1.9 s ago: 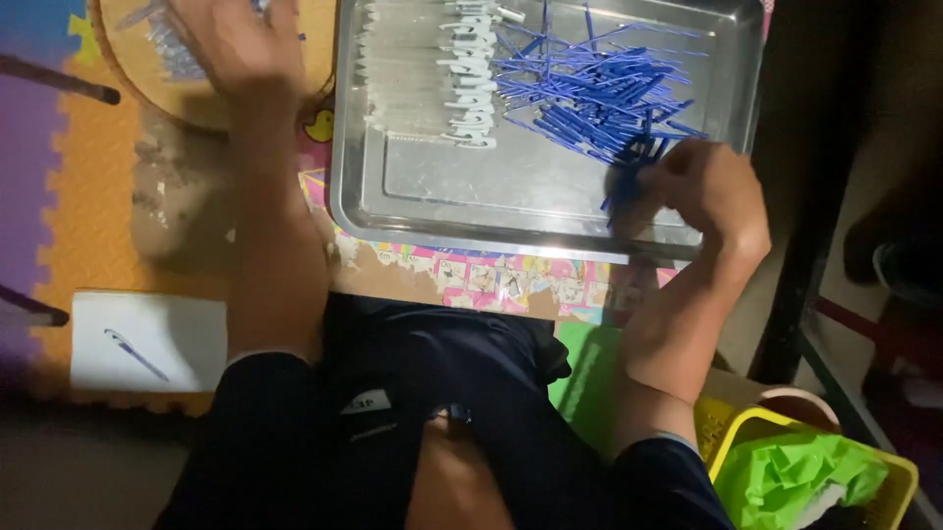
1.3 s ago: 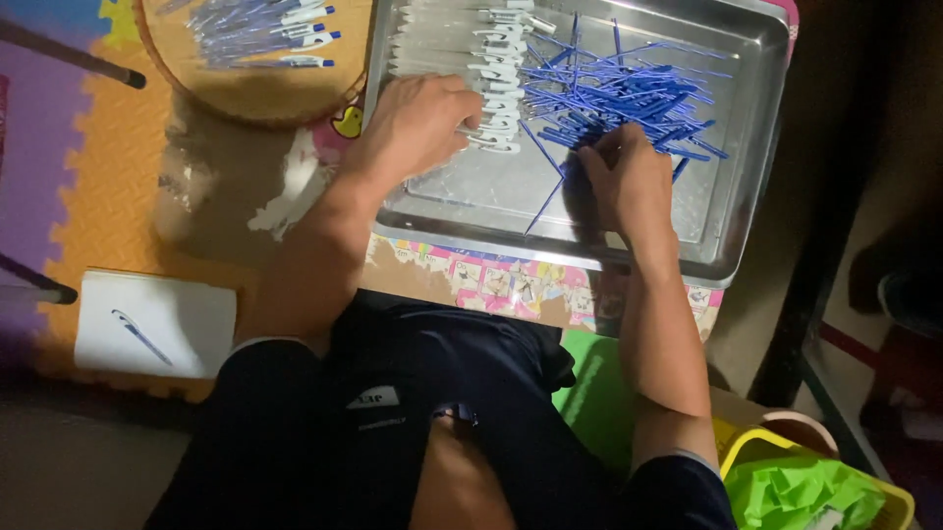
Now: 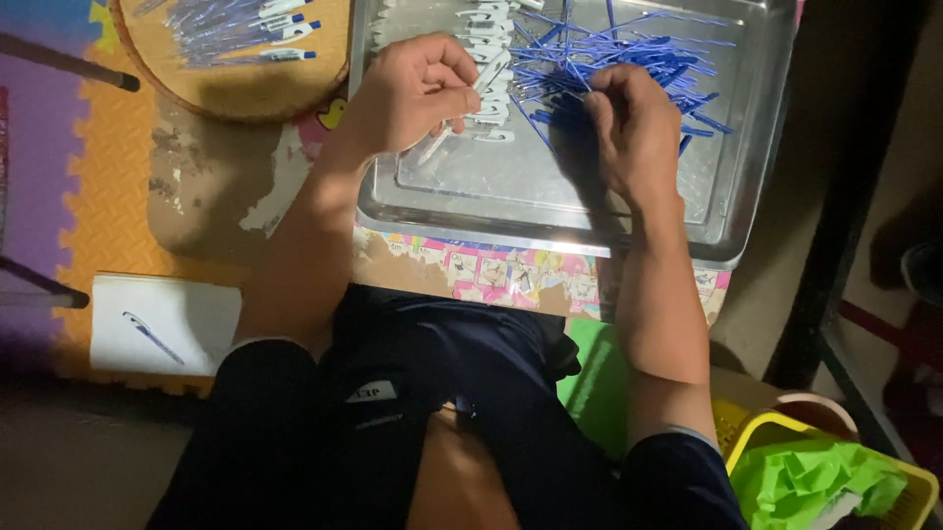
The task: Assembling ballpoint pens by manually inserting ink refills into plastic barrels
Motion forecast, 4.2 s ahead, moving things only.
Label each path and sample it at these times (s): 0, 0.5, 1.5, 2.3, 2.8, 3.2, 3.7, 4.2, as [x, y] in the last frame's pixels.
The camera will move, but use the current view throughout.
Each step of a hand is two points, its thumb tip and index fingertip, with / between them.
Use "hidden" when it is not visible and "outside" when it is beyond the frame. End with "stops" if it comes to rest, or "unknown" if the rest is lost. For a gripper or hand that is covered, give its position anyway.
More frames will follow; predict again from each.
clear pen barrel with white clip: [460, 107] [462, 85] [464, 99] [479, 107] [476, 116] [472, 112] [478, 126] [474, 133]
thin blue ink refill: hidden [507, 106] [512, 103] [567, 70] [544, 96] [612, 73] [628, 83] [589, 85]
left hand: [476, 98]/[471, 84] [475, 83]/[471, 38] [482, 92]/[484, 52] [476, 116]/[498, 100] [481, 125]/[500, 110] [476, 109]/[494, 85] [484, 124]/[499, 104] [492, 131]/[507, 110]
right hand: [595, 97]/[599, 83] [513, 123]/[508, 98] [507, 114]/[515, 113] [558, 94]/[553, 92] [535, 107]/[544, 109] [591, 79]/[629, 49] [623, 85]/[610, 77] [600, 85]/[592, 85]

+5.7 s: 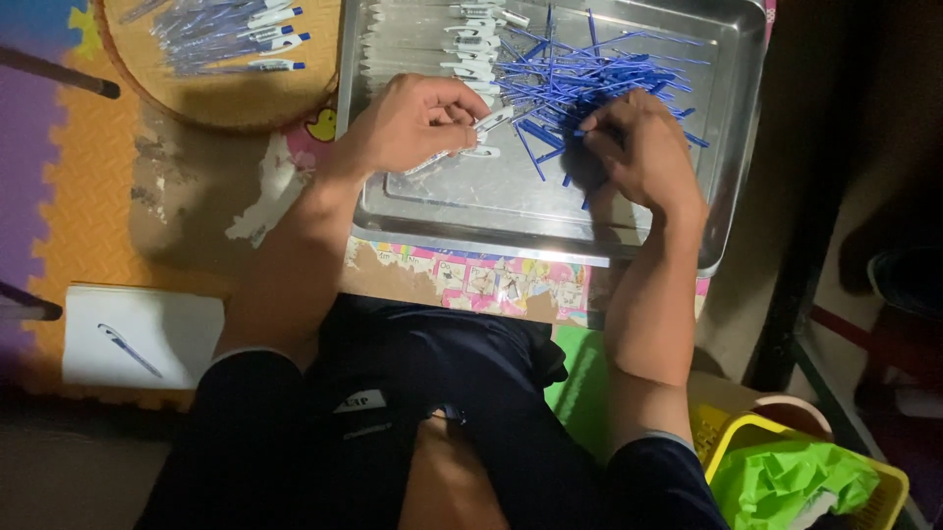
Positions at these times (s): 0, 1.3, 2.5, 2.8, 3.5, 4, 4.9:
clear pen barrel with white clip: [461, 141] [468, 138] [484, 112] hidden hidden hidden hidden
clear pen barrel with white clip: hidden hidden hidden [446, 147] [446, 147] [464, 146] [463, 105]
thin blue ink refill: hidden hidden hidden hidden hidden [538, 114] [547, 77]
blue pen plunger: [581, 132] [522, 132] [531, 107] hidden hidden hidden hidden
left hand: [478, 137]/[488, 117] [471, 134]/[493, 129] [487, 117]/[497, 93] [233, 17]/[254, 35] [454, 158]/[462, 142] [466, 142]/[465, 148] [462, 100]/[461, 106]
right hand: [592, 135]/[586, 130] [530, 130]/[526, 131] [529, 119]/[540, 108] [583, 94]/[582, 89] [533, 148]/[536, 154] [549, 137]/[549, 137] [544, 111]/[546, 115]

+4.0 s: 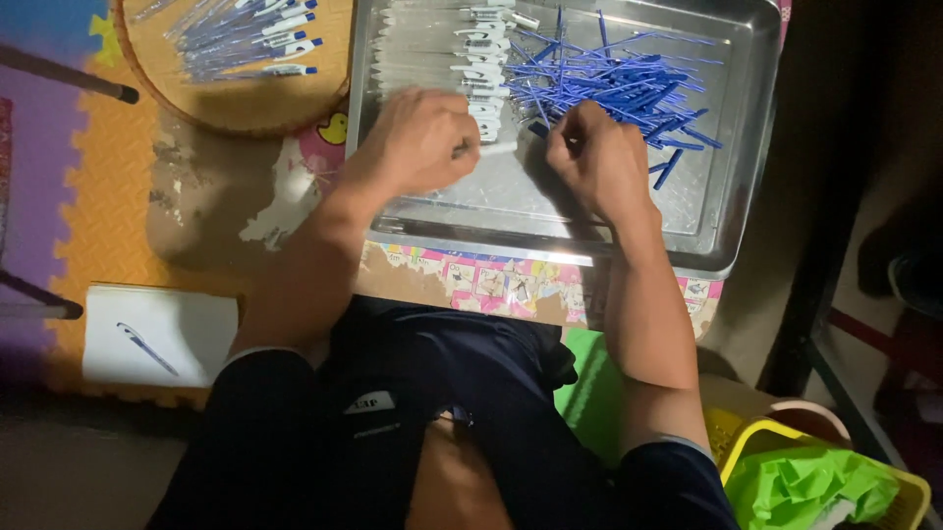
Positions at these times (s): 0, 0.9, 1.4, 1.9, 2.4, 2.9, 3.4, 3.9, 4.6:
clear pen barrel with white clip: [474, 150] [473, 110] [479, 119] [479, 138] [479, 145] [477, 115] [476, 113] [483, 128] [480, 116]
thin blue ink refill: [548, 118] [558, 81] [540, 104] [557, 96] [544, 118] [610, 103] [639, 97] [545, 113] hidden
left hand: [477, 145]/[475, 152] [472, 105]/[472, 111] [480, 114]/[481, 117] [485, 136]/[487, 132] [489, 141]/[490, 140] [481, 115]/[482, 113] [480, 114]/[482, 109] [488, 128]/[488, 125] [482, 118]/[482, 112]
right hand: [559, 140]/[559, 141] [554, 115]/[556, 118] [543, 119]/[541, 122] [551, 120]/[547, 124] [537, 131]/[539, 132] [606, 114]/[604, 84] [642, 96]/[618, 91] [545, 132]/[547, 79] [557, 132]/[556, 128]

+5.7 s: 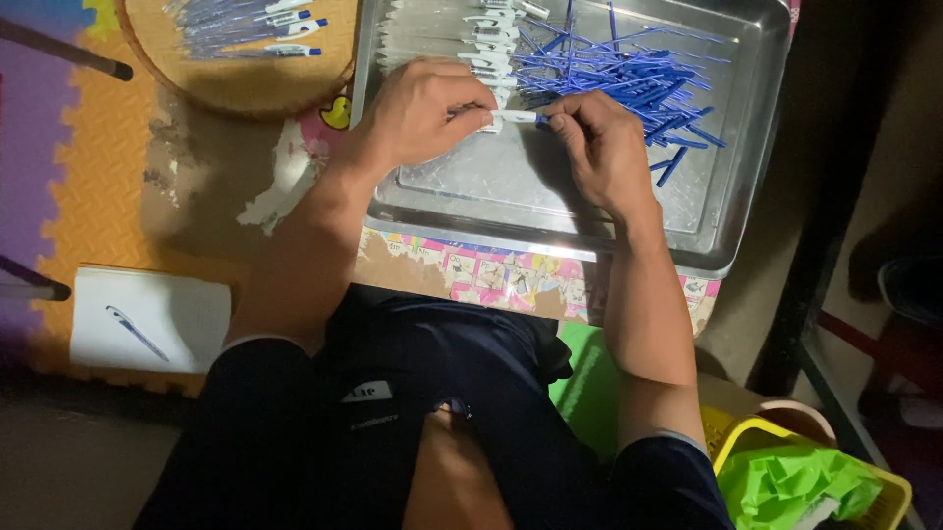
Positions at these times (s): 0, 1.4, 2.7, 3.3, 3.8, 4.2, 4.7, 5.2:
blue pen plunger: [542, 119] [563, 104] [560, 103] hidden hidden hidden hidden hidden
left hand: [489, 111]/[490, 110] [510, 118]/[509, 108] [518, 125]/[517, 112] [439, 32]/[477, 30] unknown
right hand: [556, 114]/[547, 112] [578, 93]/[588, 108] [565, 98]/[575, 108] [599, 87]/[601, 78] [558, 112]/[553, 102] [541, 100]/[538, 86] [549, 106]/[557, 105] [546, 111]/[541, 107]

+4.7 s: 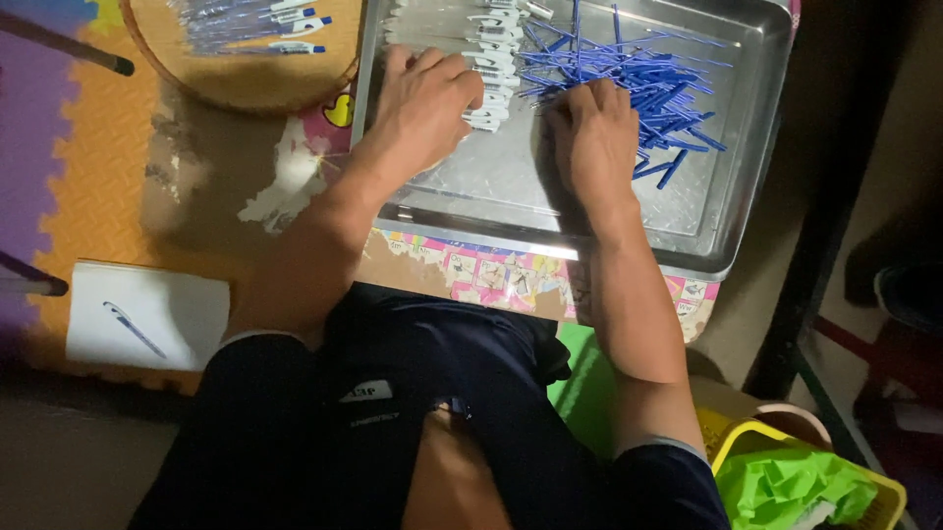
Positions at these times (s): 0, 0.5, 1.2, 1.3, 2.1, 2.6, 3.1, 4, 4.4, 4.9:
clear pen barrel with white clip: [469, 121] [469, 121] [486, 119] [488, 119] [480, 95] [479, 104] [484, 98] [492, 80] [495, 85] [493, 99]
left hand: [465, 122]/[472, 106] [485, 111]/[490, 96] [498, 129]/[505, 111] [499, 130]/[506, 112] [501, 103]/[513, 88] [502, 106]/[512, 95] [500, 102]/[514, 91] [496, 88]/[505, 71] [499, 86]/[507, 71] [502, 100]/[516, 84]
right hand: [554, 108]/[562, 107] [552, 113]/[548, 109] [527, 130]/[537, 122] [526, 130]/[541, 123] [617, 111]/[619, 96] [623, 108]/[614, 90] [575, 113]/[558, 102] [618, 113]/[626, 67] [620, 118]/[616, 104] [605, 118]/[613, 106]

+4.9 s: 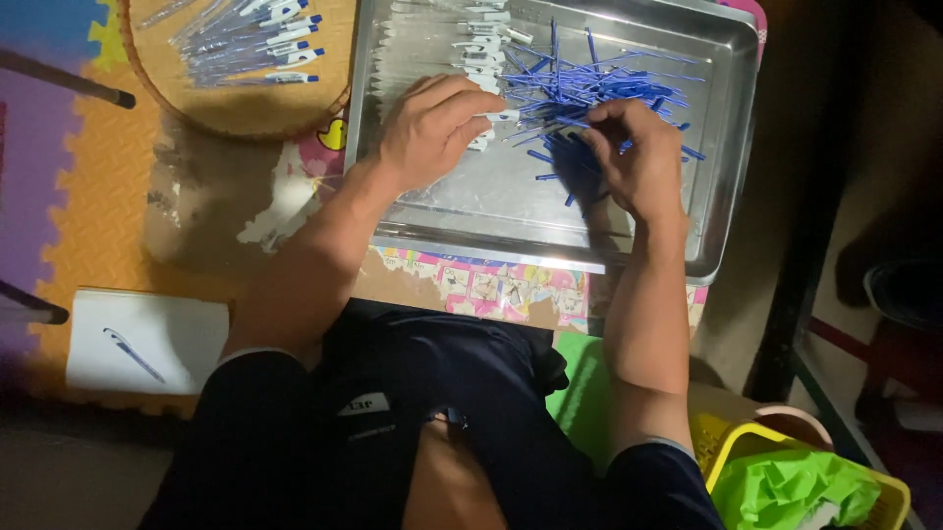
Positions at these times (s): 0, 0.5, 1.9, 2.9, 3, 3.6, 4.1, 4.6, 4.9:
clear pen barrel with white clip: [479, 118] [482, 121] [484, 126] [495, 131] [493, 131] [492, 135] [498, 130] [484, 112] hidden
blue pen plunger: [576, 125] [550, 132] [543, 120] [541, 123] [538, 121] [537, 128] [543, 122] [520, 98] hidden
left hand: [489, 118]/[501, 103] [489, 124]/[502, 107] [497, 135]/[505, 111] [506, 144]/[515, 113] [505, 139]/[516, 113] [501, 136]/[516, 120] [500, 134]/[522, 119] [478, 113]/[499, 90] [268, 20]/[269, 1]
right hand: [587, 132]/[594, 120] [566, 139]/[567, 136] [567, 116]/[596, 87] [544, 126]/[545, 127] [538, 128]/[539, 125] [547, 128]/[546, 123] [557, 126]/[555, 125] [527, 137]/[532, 108] [609, 107]/[606, 96]

